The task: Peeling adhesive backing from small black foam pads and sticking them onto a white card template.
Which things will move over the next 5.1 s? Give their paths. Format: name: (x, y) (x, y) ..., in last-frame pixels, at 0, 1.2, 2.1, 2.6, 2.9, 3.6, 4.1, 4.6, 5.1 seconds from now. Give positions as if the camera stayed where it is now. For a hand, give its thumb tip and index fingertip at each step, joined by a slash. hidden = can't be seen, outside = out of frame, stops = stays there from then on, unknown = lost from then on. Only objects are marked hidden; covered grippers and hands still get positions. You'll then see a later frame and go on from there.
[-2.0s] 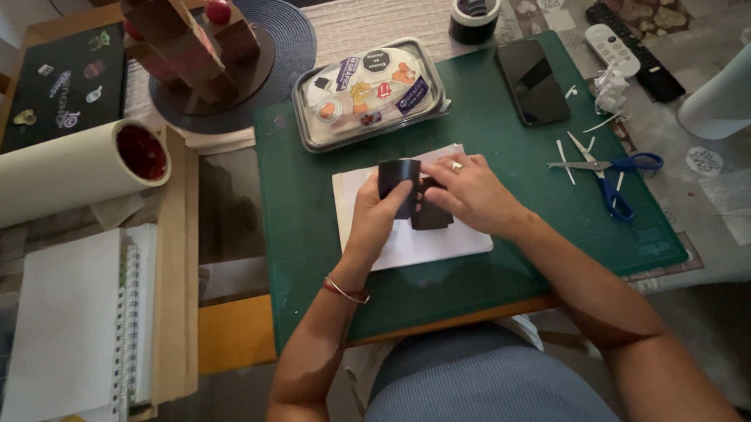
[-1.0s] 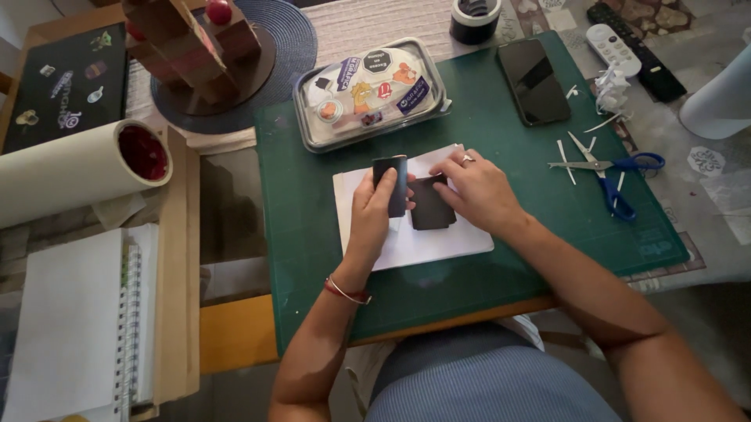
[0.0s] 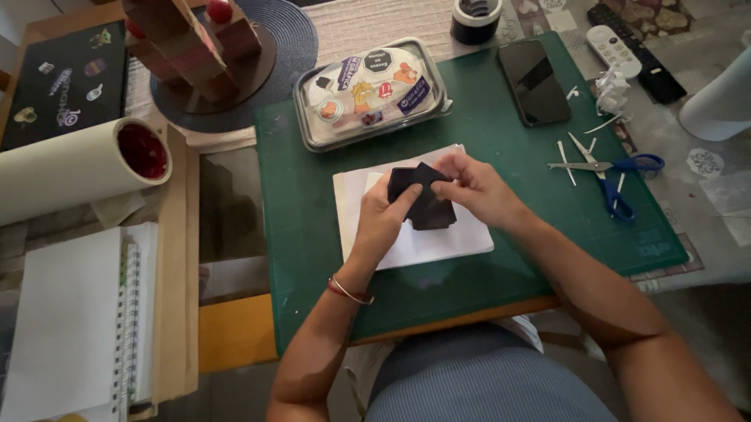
small stack of black pads: (404, 188) (390, 181) (403, 188) (391, 183) (390, 181) (403, 185) (412, 192) (406, 187) (393, 182)
black foam pad: (429, 189) (430, 209) hidden hidden hidden hidden hidden hidden hidden
black foam pad: hidden hidden (429, 180) (435, 204) (433, 206) hidden hidden hidden hidden
left hand: (421, 182)/(418, 181) (392, 168)/(403, 169) (416, 178)/(418, 179) (393, 169)/(403, 165) (391, 168)/(401, 164) (413, 181)/(414, 175) (425, 186)/(420, 180) (416, 182)/(412, 173) (404, 170)/(407, 169)
right hand: (431, 189)/(430, 175) (429, 238)/(412, 182) (443, 170)/(440, 165) (438, 186)/(430, 174) (428, 240)/(418, 181) (426, 208)/(423, 167) (437, 181)/(440, 182) (454, 152)/(455, 148) (453, 161)/(447, 149)

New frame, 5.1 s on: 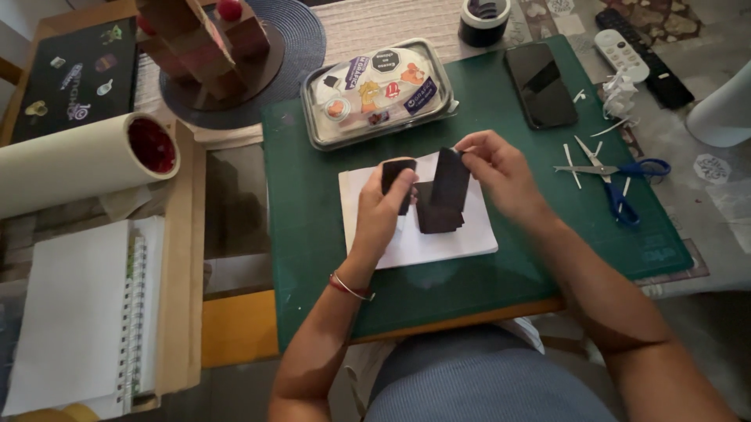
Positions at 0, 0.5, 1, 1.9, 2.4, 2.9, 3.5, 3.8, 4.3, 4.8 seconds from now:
small stack of black pads: (399, 183) (395, 182) (397, 182) (411, 188) (397, 182) (399, 184) (403, 185) (418, 191) (410, 189) (402, 185)
black foam pad: (449, 181) (439, 207) (436, 209) hidden hidden hidden hidden hidden hidden hidden
black foam pad: hidden hidden hidden (431, 186) (442, 198) (437, 206) (437, 206) hidden hidden hidden
black foam pad: hidden hidden hidden hidden hidden hidden hidden hidden (436, 187) (446, 208)
left hand: (411, 171)/(413, 169) (395, 166)/(408, 163) (396, 170)/(407, 163) (430, 182)/(427, 179) (400, 167)/(411, 168) (400, 168)/(411, 170) (407, 172)/(414, 172) (432, 185)/(429, 179) (420, 177)/(422, 170) (406, 173)/(414, 166)
right hand: (459, 163)/(454, 151) (433, 207)/(434, 177) (434, 237)/(420, 185) (443, 179)/(444, 185) (450, 176)/(440, 169) (426, 225)/(424, 174) (423, 222)/(421, 173) (432, 198)/(428, 178) (450, 173)/(445, 171) (435, 189)/(434, 173)

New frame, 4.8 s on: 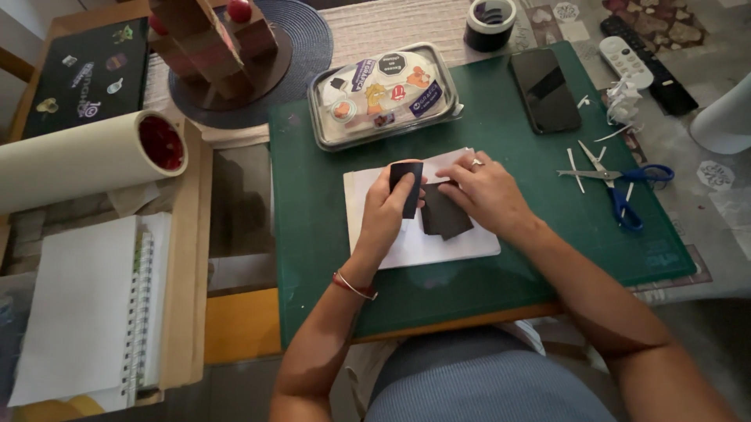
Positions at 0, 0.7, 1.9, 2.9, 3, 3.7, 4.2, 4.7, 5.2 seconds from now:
black foam pad: hidden hidden (445, 182) (442, 212) (441, 212) hidden hidden hidden hidden
left hand: (410, 175)/(419, 169) (408, 175)/(417, 165) (409, 172)/(419, 166) (409, 175)/(421, 167) (410, 176)/(421, 168) (436, 186)/(431, 180) (439, 193)/(432, 179) (407, 173)/(417, 166) (409, 175)/(421, 167)
right hand: (438, 192)/(438, 177) (440, 249)/(424, 188) (460, 167)/(448, 158) (433, 246)/(428, 185) (435, 243)/(428, 184) (440, 191)/(441, 191) (443, 185)/(448, 180) (448, 185)/(444, 175) (432, 223)/(433, 176)

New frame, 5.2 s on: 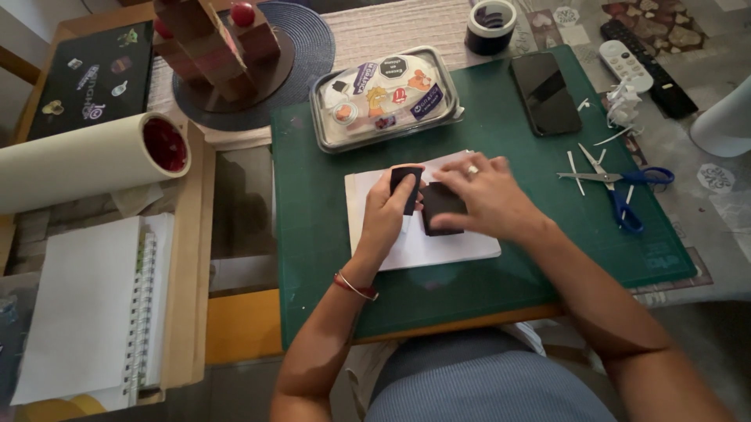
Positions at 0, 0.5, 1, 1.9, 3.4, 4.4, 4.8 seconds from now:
small stack of black pads: (406, 188) (406, 187) (408, 188) (447, 203) hidden hidden hidden
thick stack of white-backed black pads: hidden hidden hidden hidden (398, 192) (388, 204) (383, 190)
left hand: (410, 176)/(423, 168) (410, 176)/(422, 168) (415, 178)/(424, 169) (424, 183)/(418, 157) (407, 213)/(386, 168) (382, 165)/(371, 143) (385, 168)/(373, 145)
right hand: (433, 224)/(435, 177) (435, 244)/(424, 188) (431, 235)/(426, 179) (458, 173)/(452, 170) (453, 184)/(452, 175) (379, 239)/(386, 181) (380, 222)/(379, 176)

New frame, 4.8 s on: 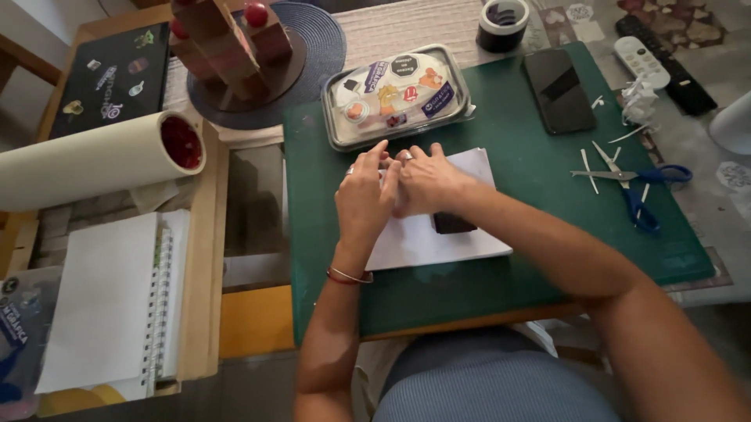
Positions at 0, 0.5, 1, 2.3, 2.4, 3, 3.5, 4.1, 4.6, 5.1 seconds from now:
thick stack of white-backed black pads: (395, 186) (390, 168) (415, 160) (433, 193) (433, 193) (426, 189) (416, 184) (396, 175) (397, 174) (403, 176)
black foam pad: hidden hidden hidden hidden hidden hidden (450, 175) (453, 204) (452, 208) (444, 206)
left hand: (397, 165)/(386, 141) (395, 162)/(378, 134) (403, 162)/(441, 174) (446, 190)/(463, 180) (445, 189)/(459, 180) (447, 186)/(444, 177) (436, 178)/(432, 176) (413, 165)/(413, 166) stops
right hand: (392, 219)/(391, 173) (399, 193)/(378, 131) (416, 202)/(394, 114) (440, 185)/(433, 155) (440, 185)/(435, 156) (440, 180)/(456, 168) (458, 160)/(452, 150) (452, 198)/(459, 173) (461, 239)/(444, 182) (444, 239)/(433, 171)

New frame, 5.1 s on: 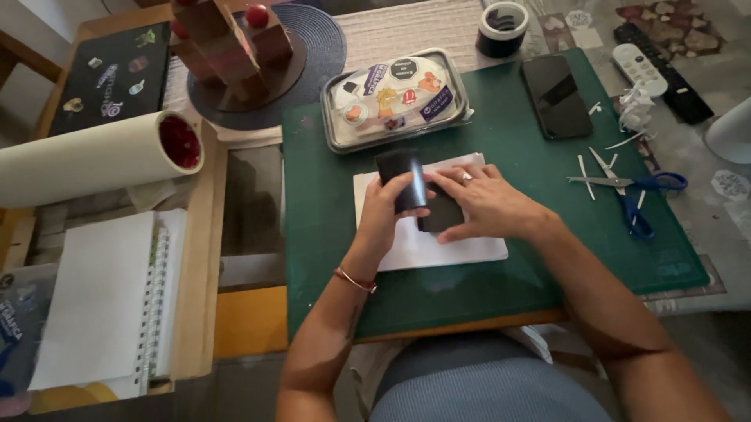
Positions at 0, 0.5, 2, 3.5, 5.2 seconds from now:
thick stack of white-backed black pads: (401, 179) (423, 189) (410, 186) (395, 170) (382, 171)
blue tumbler with yellow handle and straw: (731, 134) (731, 134) (731, 134) hidden (630, 179)
black foam pad: hidden hidden (448, 171) (437, 199) (437, 199)
left hand: (412, 172)/(416, 170) (441, 190)/(435, 179) (429, 179)/(425, 181) (408, 162)/(405, 153) (399, 160)/(402, 153)
right hand: (441, 243)/(430, 175) (444, 183)/(453, 178) (465, 156)/(460, 149) unknown

